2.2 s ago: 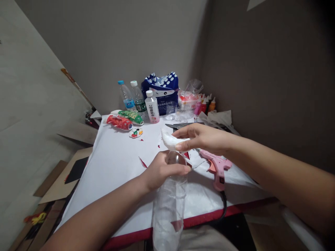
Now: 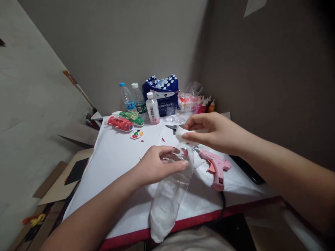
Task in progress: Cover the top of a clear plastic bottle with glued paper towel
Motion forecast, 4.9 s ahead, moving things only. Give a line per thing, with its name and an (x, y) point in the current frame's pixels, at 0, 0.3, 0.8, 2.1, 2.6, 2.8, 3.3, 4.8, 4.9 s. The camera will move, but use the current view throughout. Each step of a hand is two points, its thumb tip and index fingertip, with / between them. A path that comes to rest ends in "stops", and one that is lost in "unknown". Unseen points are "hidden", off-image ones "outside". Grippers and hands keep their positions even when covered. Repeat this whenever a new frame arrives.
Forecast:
clear plastic bottle with paper-covered ends: (172, 188) (171, 188) (169, 192) (150, 189) (147, 182) (158, 177) (162, 179) (162, 181) (163, 182)
left hand: (189, 164)/(184, 157) (189, 169)/(186, 166) (190, 168)/(179, 169) (158, 146)/(184, 166) (153, 144)/(180, 175) (167, 151)/(187, 157) (179, 168)/(184, 162) (179, 167)/(183, 162) (180, 164)/(183, 160)
right hand: (181, 136)/(186, 134) (183, 138)/(188, 134) (184, 137)/(192, 135) (198, 142)/(193, 122) (190, 152)/(189, 143) (187, 143)/(185, 139) (193, 130)/(188, 140) (187, 133)/(187, 141) (186, 132)/(187, 140)

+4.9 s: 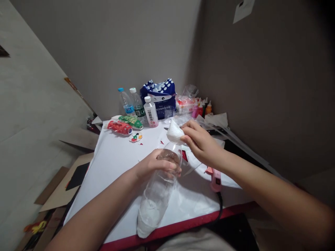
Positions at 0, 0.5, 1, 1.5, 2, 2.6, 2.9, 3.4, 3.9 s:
clear plastic bottle with paper-covered ends: (160, 184) (152, 182) (147, 192) (146, 194) (145, 194) (145, 194) (145, 193) (150, 193) (153, 194)
left hand: (176, 167)/(180, 162) (158, 133)/(164, 141) (157, 138)/(160, 150) (157, 140)/(161, 152) (157, 140)/(162, 152) (158, 139)/(161, 152) (158, 138)/(163, 149) (156, 137)/(165, 149) (156, 139)/(162, 147)
right hand: (181, 135)/(183, 142) (161, 136)/(166, 142) (154, 145)/(158, 147) (155, 147)/(158, 148) (155, 148)/(158, 148) (155, 151)/(157, 148) (160, 142)/(157, 143) (160, 143)/(163, 146) (159, 144)/(159, 146)

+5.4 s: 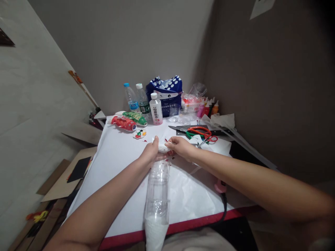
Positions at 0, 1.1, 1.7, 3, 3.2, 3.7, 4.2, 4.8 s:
clear plastic bottle with paper-covered ends: (158, 194) (163, 166) (162, 163) (157, 164) (156, 165) (161, 165) (155, 164) (149, 164)
left hand: (158, 136)/(164, 143) (168, 134)/(168, 142) (162, 142)/(161, 141) (150, 138)/(148, 136) (151, 139)/(151, 140) (151, 141)/(150, 140) (151, 140)/(149, 142) (153, 139)/(147, 145)
right hand: (163, 143)/(163, 144) (178, 129)/(178, 128) (159, 157)/(164, 149) (171, 128)/(174, 135) (159, 129)/(155, 126) (154, 133)/(154, 129) (155, 134)/(155, 131) (152, 127)/(152, 124)

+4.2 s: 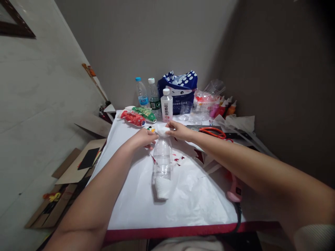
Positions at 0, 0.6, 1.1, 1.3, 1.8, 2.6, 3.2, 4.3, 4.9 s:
clear plastic bottle with paper-covered ends: (163, 162) (157, 162) (160, 164) (160, 165) (161, 166) (162, 165) (161, 164) (162, 165) (166, 145)
left hand: (160, 137)/(159, 139) (163, 136)/(156, 141) (171, 143)/(156, 151) (172, 143)/(157, 151) (171, 143)/(159, 149) (171, 143)/(161, 148) (169, 139)/(160, 147) (155, 137)/(148, 143) (158, 129)/(152, 140)
right hand: (164, 131)/(164, 128) (162, 124)/(163, 121) (157, 130)/(158, 129) (158, 131)/(158, 129) (159, 132)/(159, 131) (159, 134)/(159, 131) (167, 200)/(150, 178) (182, 196)/(182, 199) (172, 160)/(158, 159)

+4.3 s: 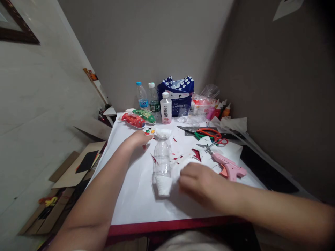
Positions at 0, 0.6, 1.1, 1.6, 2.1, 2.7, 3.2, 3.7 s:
clear plastic bottle with paper-covered ends: (163, 162) (166, 144) (153, 134) (153, 131) (162, 143) (164, 161) (164, 162) (167, 161)
left hand: (155, 137)/(148, 143) (158, 130)/(152, 140) (156, 121)/(155, 129) (153, 121)/(151, 127) (165, 132)/(160, 138) (159, 143)/(151, 147) (153, 140)/(144, 148) (150, 139)/(142, 147)
right hand: (182, 189)/(181, 192) (171, 156)/(159, 155) (173, 144)/(167, 124) (153, 220)/(145, 183) (169, 171)/(153, 168) (166, 188)/(156, 184) (177, 170)/(166, 168) (169, 127)/(170, 127)

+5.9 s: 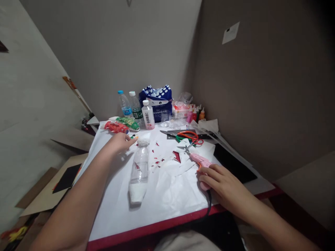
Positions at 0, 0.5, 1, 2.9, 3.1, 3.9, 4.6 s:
pink hot glue gun: (202, 165) (215, 157) (192, 156) (133, 138) (132, 136) (121, 128) (117, 127)
white paper towel scrap: (187, 162) (187, 162) (187, 162) (187, 162) (183, 148) (184, 155) (187, 180)
right hand: (215, 182)/(199, 181) (217, 175)/(207, 167) (189, 181)/(182, 169) (184, 134)/(183, 134) (177, 142)/(175, 139) (184, 137)/(183, 138) (195, 179)/(184, 184)

